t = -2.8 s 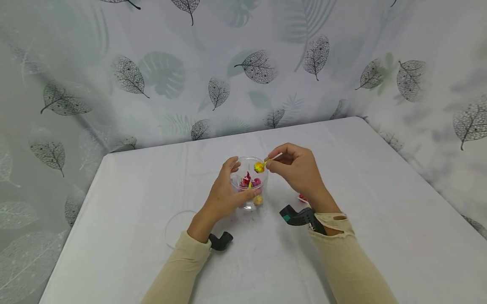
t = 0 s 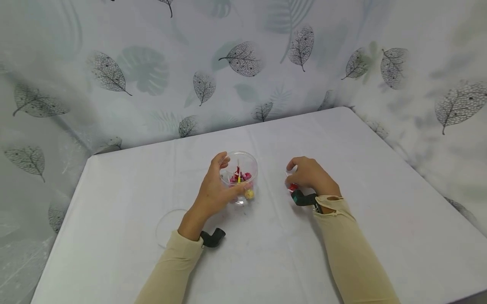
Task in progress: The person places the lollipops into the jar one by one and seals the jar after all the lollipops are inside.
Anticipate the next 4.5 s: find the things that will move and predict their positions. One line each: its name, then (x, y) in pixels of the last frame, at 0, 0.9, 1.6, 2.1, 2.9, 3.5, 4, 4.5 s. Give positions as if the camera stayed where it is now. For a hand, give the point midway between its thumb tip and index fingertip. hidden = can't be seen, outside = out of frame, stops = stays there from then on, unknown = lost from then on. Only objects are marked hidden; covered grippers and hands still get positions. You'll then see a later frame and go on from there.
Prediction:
red lollipop: (293, 187) (289, 178) (284, 166) (280, 160) (271, 155) (262, 157) (258, 158) (253, 162)
right hand: (292, 178) (293, 167) (291, 158) (289, 152) (283, 147) (276, 148) (271, 150) (266, 153)

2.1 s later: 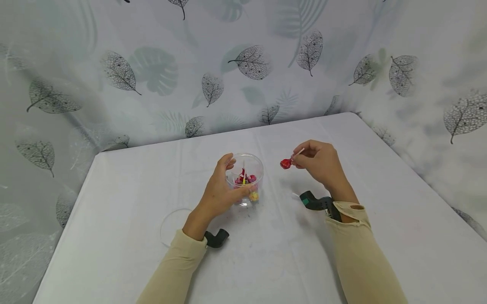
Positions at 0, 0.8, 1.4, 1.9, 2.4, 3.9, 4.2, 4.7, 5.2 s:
red lollipop: (286, 163) (278, 157) (270, 159) (265, 161) (261, 164) (253, 171) (252, 173) (252, 176) (251, 178)
right hand: (296, 155) (290, 150) (284, 151) (279, 153) (274, 156) (263, 165) (262, 167) (260, 169) (259, 171)

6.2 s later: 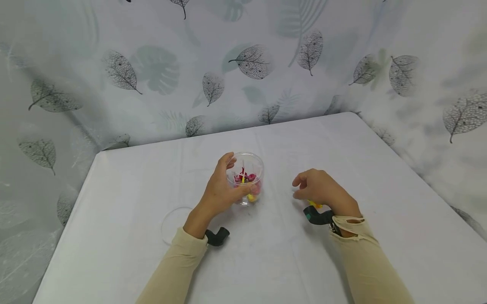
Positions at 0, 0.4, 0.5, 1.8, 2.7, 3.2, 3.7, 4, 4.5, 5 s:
yellow lollipop: (316, 204) (315, 205) (315, 204) (302, 167) (297, 156) (293, 152) (285, 151) (281, 152) (276, 153) (269, 156)
right hand: (296, 191) (303, 197) (303, 194) (310, 162) (307, 151) (304, 146) (296, 145) (292, 147) (288, 148) (281, 151)

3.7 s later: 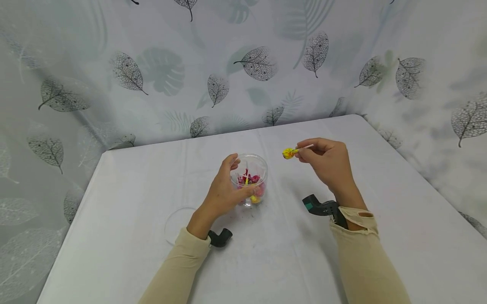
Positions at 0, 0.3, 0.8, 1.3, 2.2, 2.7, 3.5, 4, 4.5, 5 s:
yellow lollipop: (289, 153) (285, 154) (281, 155) (273, 158) (261, 168) (259, 172) (250, 198) stops
left hand: (250, 171) (250, 170) (249, 171) (250, 170) (249, 170) (248, 170) (249, 170) (244, 172) (205, 202) (198, 215)
right hand: (301, 147) (297, 148) (292, 150) (285, 152) (271, 162) (266, 167) (263, 166) stops

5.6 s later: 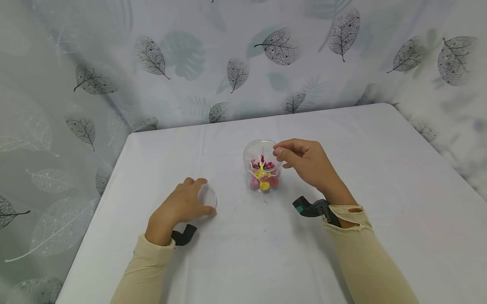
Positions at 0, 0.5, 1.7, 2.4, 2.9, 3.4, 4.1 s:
clear plastic jar lid: (199, 203) (201, 200) (214, 155) (216, 150) (217, 149) (243, 153) (259, 150)
left hand: (213, 196) (213, 191) (222, 152) (224, 145) (228, 148) (246, 149) (256, 151)
right hand: (278, 150) (284, 142) (280, 145) (280, 148) (276, 151) (277, 146) (285, 141)

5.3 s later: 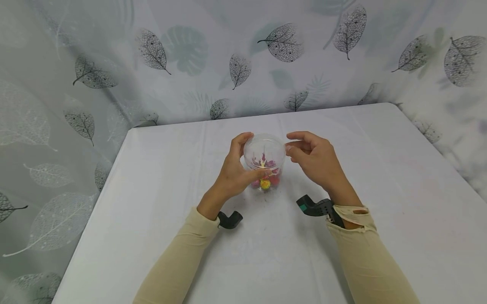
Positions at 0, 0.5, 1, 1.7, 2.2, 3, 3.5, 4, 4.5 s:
right hand: (289, 142) (288, 143) (286, 146) (263, 152) stops

